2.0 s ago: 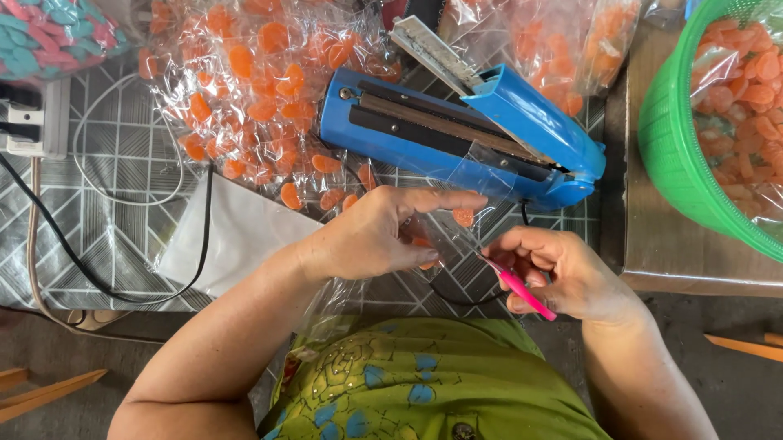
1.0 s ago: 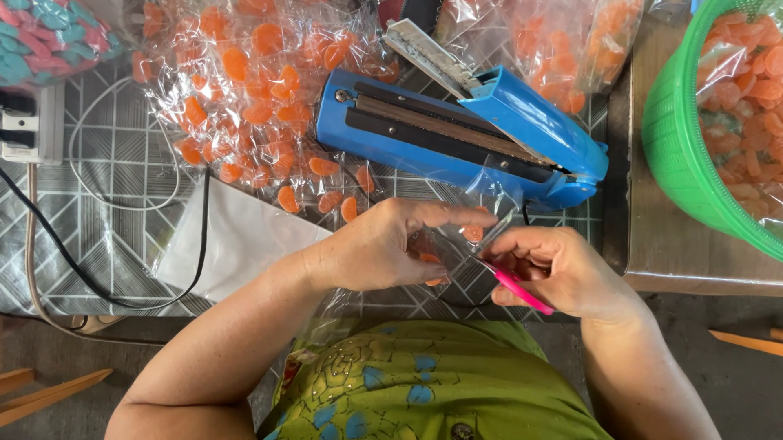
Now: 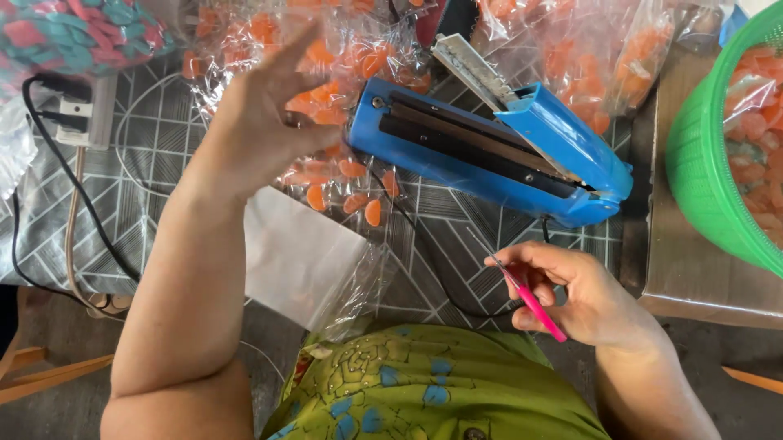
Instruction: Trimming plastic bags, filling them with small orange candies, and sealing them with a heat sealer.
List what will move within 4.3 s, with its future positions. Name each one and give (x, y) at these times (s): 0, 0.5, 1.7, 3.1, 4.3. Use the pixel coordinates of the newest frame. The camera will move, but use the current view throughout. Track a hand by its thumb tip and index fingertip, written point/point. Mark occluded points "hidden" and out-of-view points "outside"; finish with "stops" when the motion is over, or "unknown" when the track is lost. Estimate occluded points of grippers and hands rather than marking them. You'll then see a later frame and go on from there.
pink-handled scissors: (524, 293) (522, 246) (527, 313) (498, 259) (504, 239)
clear strip of wrapped orange candies: hidden (481, 237) (483, 270) (337, 44) hidden
left hand: (334, 134)/(312, 23) (473, 242)/(465, 236) (475, 288)/(521, 245) (354, 89)/(354, 16) (467, 207)/(465, 202)
right hand: (510, 323)/(495, 258) (484, 249)/(521, 198) (505, 347)/(502, 303) (501, 269)/(497, 245) (588, 239)/(588, 225)

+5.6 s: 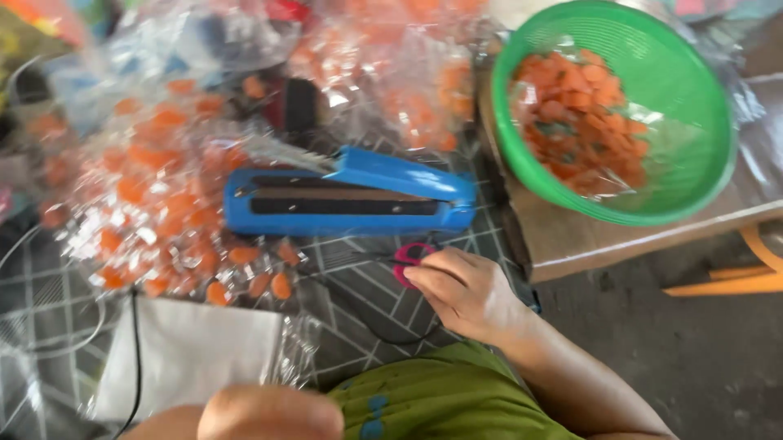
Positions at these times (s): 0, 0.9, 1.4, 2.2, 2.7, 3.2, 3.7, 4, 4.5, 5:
clear plastic bag: hidden (162, 392) (162, 392) (206, 399) (182, 434) (260, 378) (257, 360) (246, 351) (287, 317) (336, 278)
right hand: (431, 278)/(417, 268) (506, 240)/(506, 232) (426, 275)/(431, 271) (297, 381)/(292, 381) (271, 368)/(274, 365) (290, 351)/(301, 348) (286, 365)/(280, 357) (283, 349)/(299, 349) (355, 337)/(366, 328) (422, 255)/(418, 266)

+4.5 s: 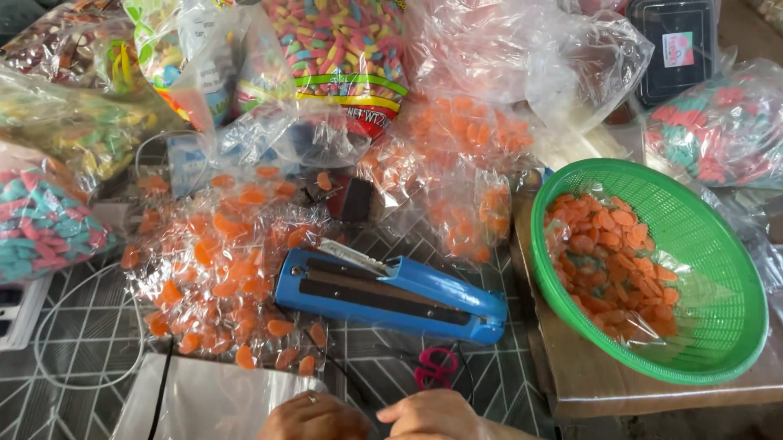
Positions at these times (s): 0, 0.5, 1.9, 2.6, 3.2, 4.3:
clear plastic bag: (326, 415) (382, 387) outside outside outside outside
wrapped orange candy: (306, 365) (306, 365) (306, 365) (316, 383) (330, 406) hidden
left hand: (361, 438)/(359, 428) (312, 393)/(306, 372) (186, 394)/(210, 401) (253, 385)/(254, 393) (300, 397)/(308, 366) (286, 433)/(264, 359)
right hand: outside/(386, 435) (452, 368)/(446, 378) (322, 358)/(280, 336) (349, 372)/(347, 364) (333, 411)/(321, 390) (325, 360)/(320, 359)

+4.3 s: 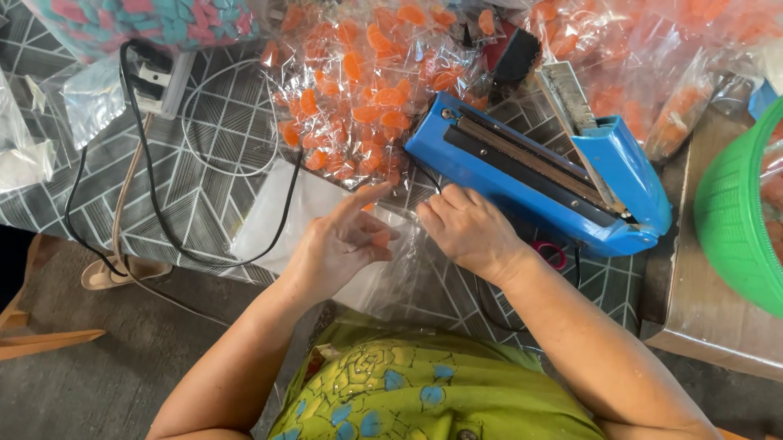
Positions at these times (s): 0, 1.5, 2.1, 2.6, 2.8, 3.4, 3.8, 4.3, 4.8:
clear plastic bag: (385, 257) (454, 296) (440, 256) (479, 267) (482, 257) (451, 262) (445, 266) (470, 257) (469, 256)
wrapped orange candy: (364, 195) (364, 195) (364, 195) (364, 195) (364, 195) (364, 195) (356, 206) (486, 220) (472, 233)
wrapped orange candy: (455, 196) (455, 196) (467, 215) (507, 268) (498, 267) hidden hidden hidden hidden
left hand: (395, 258)/(388, 187) (462, 325)/(473, 312) (451, 288)/(459, 230) (451, 268)/(473, 230) (452, 282)/(470, 227) (469, 285)/(457, 253) (460, 272)/(443, 259) (454, 283)/(480, 233) (463, 277)/(474, 226)
right hand: (434, 211)/(428, 209) (507, 292)/(491, 277) (474, 223)/(474, 215) (552, 260)/(507, 250) (504, 213)/(498, 202) (375, 171)/(377, 175) (361, 220)/(356, 188) (497, 222)/(483, 215) (485, 235)/(477, 227)

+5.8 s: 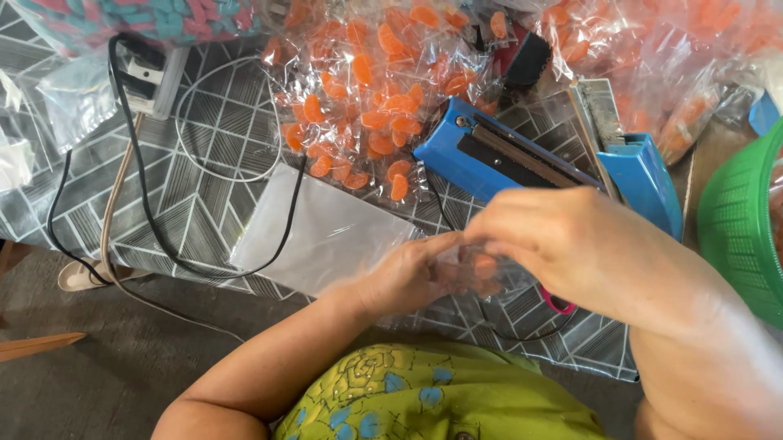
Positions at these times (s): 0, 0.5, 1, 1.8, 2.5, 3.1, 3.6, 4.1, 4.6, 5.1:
clear plastic bag: (483, 269) (483, 264) (498, 264) (490, 271) (479, 266) (481, 264) (480, 263) (477, 269) (535, 296) (583, 285)
bunch of wrapped orange candies: hidden (394, 94) (486, 148) (547, 247) (489, 254) (481, 262) hidden hidden hidden hidden
left hand: (465, 283)/(485, 244) (466, 287)/(490, 236) (456, 291)/(487, 235) (461, 285)/(490, 237) (446, 284)/(497, 243) (464, 291)/(486, 246) (468, 290)/(488, 240) (454, 285)/(483, 243) (504, 299)/(539, 266) (531, 288)/(577, 247)
right hand: (489, 247)/(475, 238) (419, 110)/(391, 78) (493, 167)/(483, 128) (603, 236)/(560, 244) (515, 276)/(506, 244) (413, 141)/(372, 79) (411, 116)/(410, 105) (507, 277)/(504, 260) (588, 309)/(568, 306) (712, 418)/(763, 277)

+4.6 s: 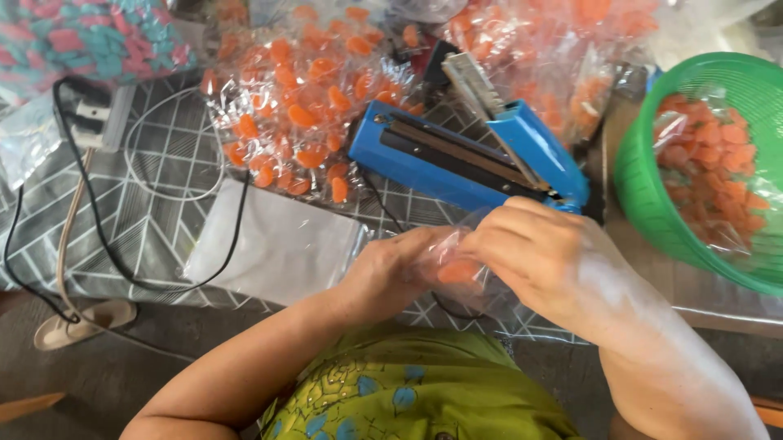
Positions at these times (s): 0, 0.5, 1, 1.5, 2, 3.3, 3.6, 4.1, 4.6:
clear plastic bag: (459, 263) (497, 245) (460, 237) (464, 254) (467, 236) (468, 253) (469, 250) (451, 247) (472, 242)
left hand: (435, 271)/(455, 233) (456, 257)/(482, 210) (455, 230)/(458, 204) (450, 255)/(447, 248) (449, 227)/(435, 179) (448, 238)/(457, 243) (423, 231)/(436, 209) (414, 224)/(438, 230) (444, 242)/(458, 226)
right hand: (476, 251)/(461, 252) (579, 322)/(595, 193) (511, 218)/(518, 216) (482, 245)/(490, 244) (535, 217)/(526, 218) (501, 241)/(499, 261) (512, 229)/(508, 257) (513, 243)/(492, 240) (530, 223)/(509, 234)

